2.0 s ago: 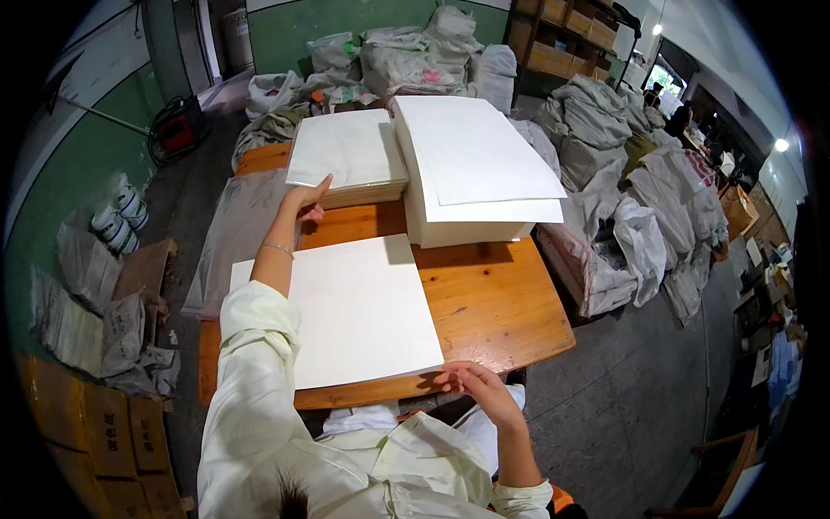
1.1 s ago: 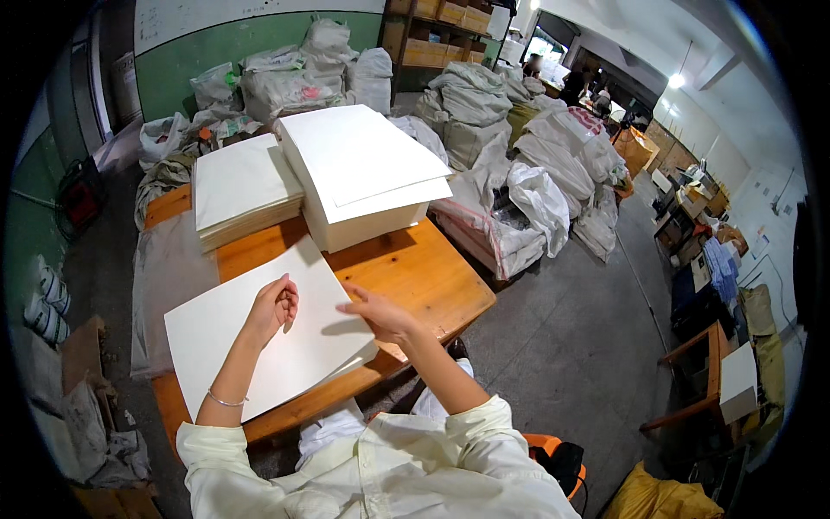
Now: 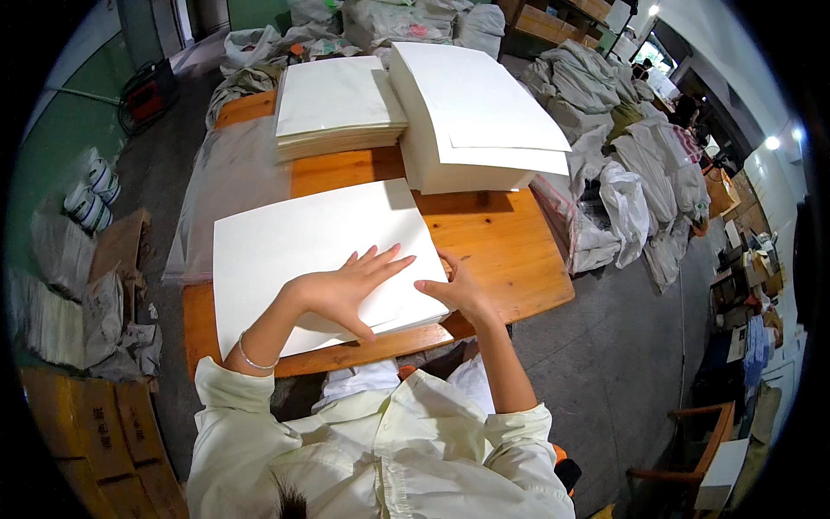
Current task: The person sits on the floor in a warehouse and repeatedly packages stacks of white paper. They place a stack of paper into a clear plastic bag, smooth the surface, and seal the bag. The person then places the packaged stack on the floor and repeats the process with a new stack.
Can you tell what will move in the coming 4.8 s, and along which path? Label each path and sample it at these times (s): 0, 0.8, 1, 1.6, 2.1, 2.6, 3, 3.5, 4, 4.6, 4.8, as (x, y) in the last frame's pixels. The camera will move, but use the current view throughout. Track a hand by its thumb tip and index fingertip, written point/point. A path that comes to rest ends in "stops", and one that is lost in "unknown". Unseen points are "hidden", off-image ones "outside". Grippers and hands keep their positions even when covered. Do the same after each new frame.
left hand: (369, 338)/(409, 259) (359, 321)/(361, 283) (336, 294)/(341, 262) (372, 335)/(372, 286) (369, 327)/(372, 285) (368, 327)/(376, 294) (358, 318)/(370, 293) (355, 311)/(366, 283) (362, 320)/(375, 291) (374, 337)/(374, 295) (371, 334)/(371, 294)
right hand: (415, 284)/(427, 253) (424, 300)/(435, 246) (433, 308)/(435, 249) (426, 301)/(434, 249) (426, 301)/(434, 249) (426, 303)/(435, 247) (431, 306)/(434, 251) (431, 304)/(435, 251) (430, 302)/(436, 250) (427, 300)/(436, 250) (423, 295)/(434, 252)

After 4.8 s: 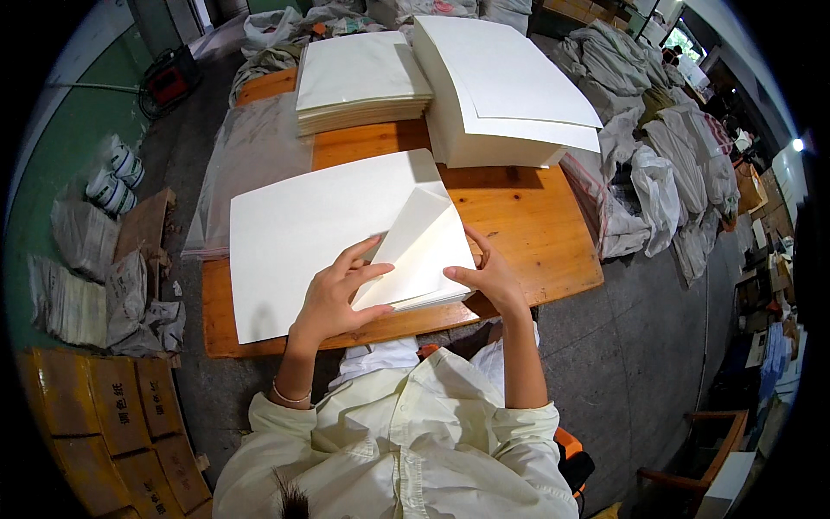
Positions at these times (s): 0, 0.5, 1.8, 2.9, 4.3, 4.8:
left hand: (390, 312)/(390, 270) (383, 303)/(386, 267) (380, 293)/(386, 265) (381, 300)/(392, 272) (372, 281)/(385, 261) (374, 287)/(382, 262)
right hand: (445, 273)/(459, 228) (454, 275)/(463, 228) (462, 264)/(455, 265) (462, 262)/(454, 260) (458, 280)/(460, 229) (458, 279)/(462, 229)

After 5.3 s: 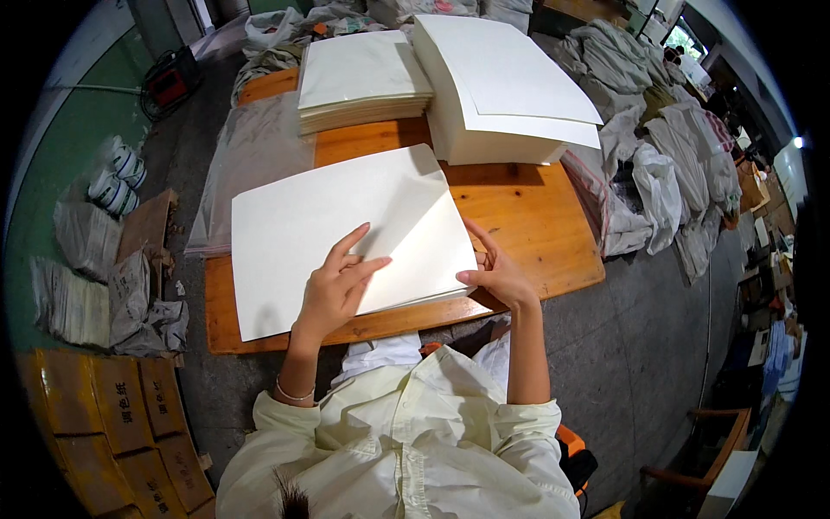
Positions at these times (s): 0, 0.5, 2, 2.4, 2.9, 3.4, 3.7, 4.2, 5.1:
left hand: (383, 290)/(384, 259) (379, 284)/(389, 265) (373, 281)/(394, 265) (384, 290)/(400, 272) (382, 286)/(400, 266) (369, 275)/(388, 255) (394, 305)/(400, 265) (373, 276)/(389, 257) (346, 266)/(320, 219)
right hand: (459, 275)/(461, 225) (457, 276)/(462, 226) (451, 271)/(460, 225) (445, 274)/(461, 223) (444, 279)/(460, 220) (451, 280)/(462, 221) (444, 274)/(460, 216) (479, 233)/(471, 219) (436, 191)/(432, 180)

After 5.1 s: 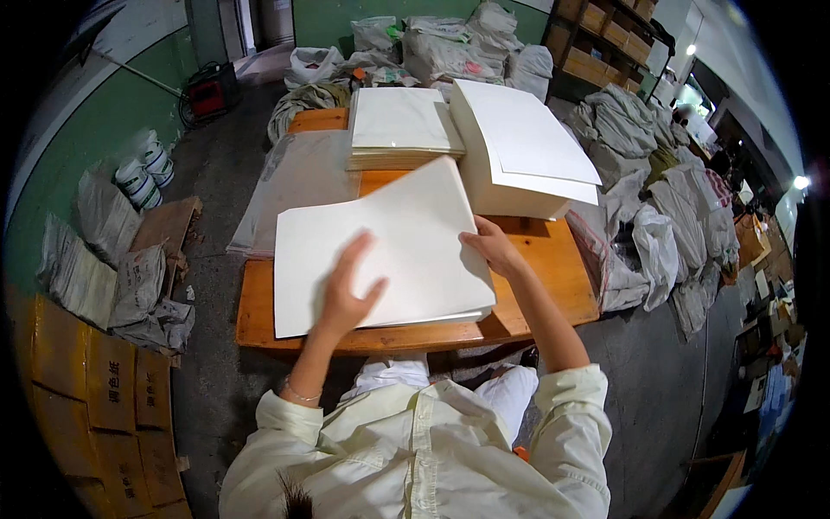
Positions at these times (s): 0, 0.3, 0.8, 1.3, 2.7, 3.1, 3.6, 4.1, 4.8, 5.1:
batch of white paper sheets: (385, 252) (394, 205) (400, 229) (393, 228) (468, 286) (480, 295) (487, 299) (516, 316) (501, 393) (487, 391)
clear plastic bag: (301, 179) (301, 179) (301, 179) (301, 179) (301, 179) (295, 186) (300, 180) (325, 245) (364, 267) (368, 264)
left hand: (382, 283)/(369, 238) (244, 187)/(251, 174) (285, 226)/(286, 214) (276, 234)/(280, 216) (262, 226)/(256, 231) (270, 207)/(267, 211) (291, 117)/(278, 131) (282, 275)/(259, 299) (373, 313)/(369, 290) (374, 304)/(373, 297)
right hand: (460, 234)/(457, 224) (516, 229)/(510, 212) (498, 263)/(493, 249) (488, 259)/(486, 246) (551, 331)/(547, 329) (558, 348)/(553, 346) (563, 359)/(558, 357) (581, 376)/(575, 369) (594, 412)/(581, 405) (588, 408)/(576, 404)

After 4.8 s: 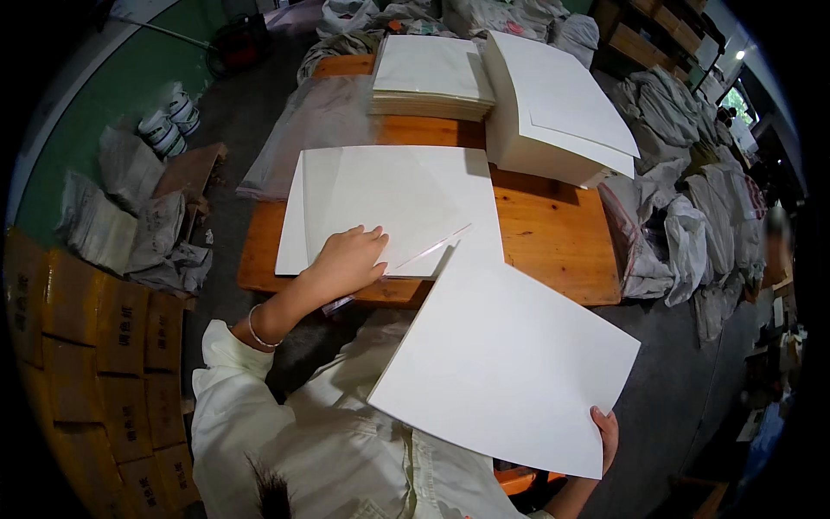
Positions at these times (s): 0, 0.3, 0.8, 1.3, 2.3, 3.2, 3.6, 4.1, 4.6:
batch of white paper sheets: (506, 366) (492, 362) (486, 365) (488, 345) (480, 302) (468, 295) (468, 302) (461, 301) (443, 286)
clear plastic bag: (376, 214) (380, 211) (393, 211) (389, 203) (367, 205) (376, 206) (372, 208) (376, 215) (408, 246)
left hand: (380, 264)/(379, 238) (383, 253)/(383, 247) (389, 251)/(386, 251) (374, 240)/(381, 226) (341, 266)/(335, 271) (371, 269)/(365, 267) (390, 239)/(390, 237) (399, 248)/(398, 248) (442, 301)/(434, 301)
right hand: (599, 407)/(587, 395) (593, 401)/(581, 392) (584, 394)/(574, 386) (572, 378)/(561, 368) (552, 368)/(543, 362) (537, 369)/(528, 360) (533, 373)/(525, 363) (524, 380)/(519, 365) (502, 366)/(496, 349)

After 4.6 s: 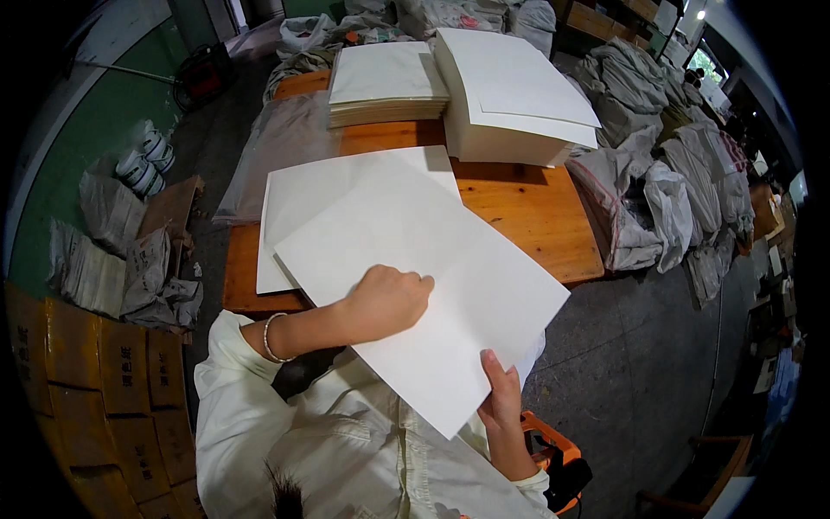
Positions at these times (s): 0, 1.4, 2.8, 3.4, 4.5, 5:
batch of white paper sheets: (418, 283) (393, 203) (395, 208) (394, 209) (391, 213) (388, 211)
clear plastic bag: (379, 249) (392, 208) (393, 212) (393, 213) (390, 219) (388, 218)
left hand: (417, 297)/(409, 298) (319, 296)/(311, 312) (310, 314)/(335, 318) (320, 314)/(333, 321) (314, 304)/(308, 280) (315, 306)/(314, 300)
right hand: (487, 353)/(481, 337) (389, 267)/(381, 256) (342, 328)/(343, 316) (339, 335)/(342, 325) (513, 292)/(514, 268) (483, 293)/(485, 286)

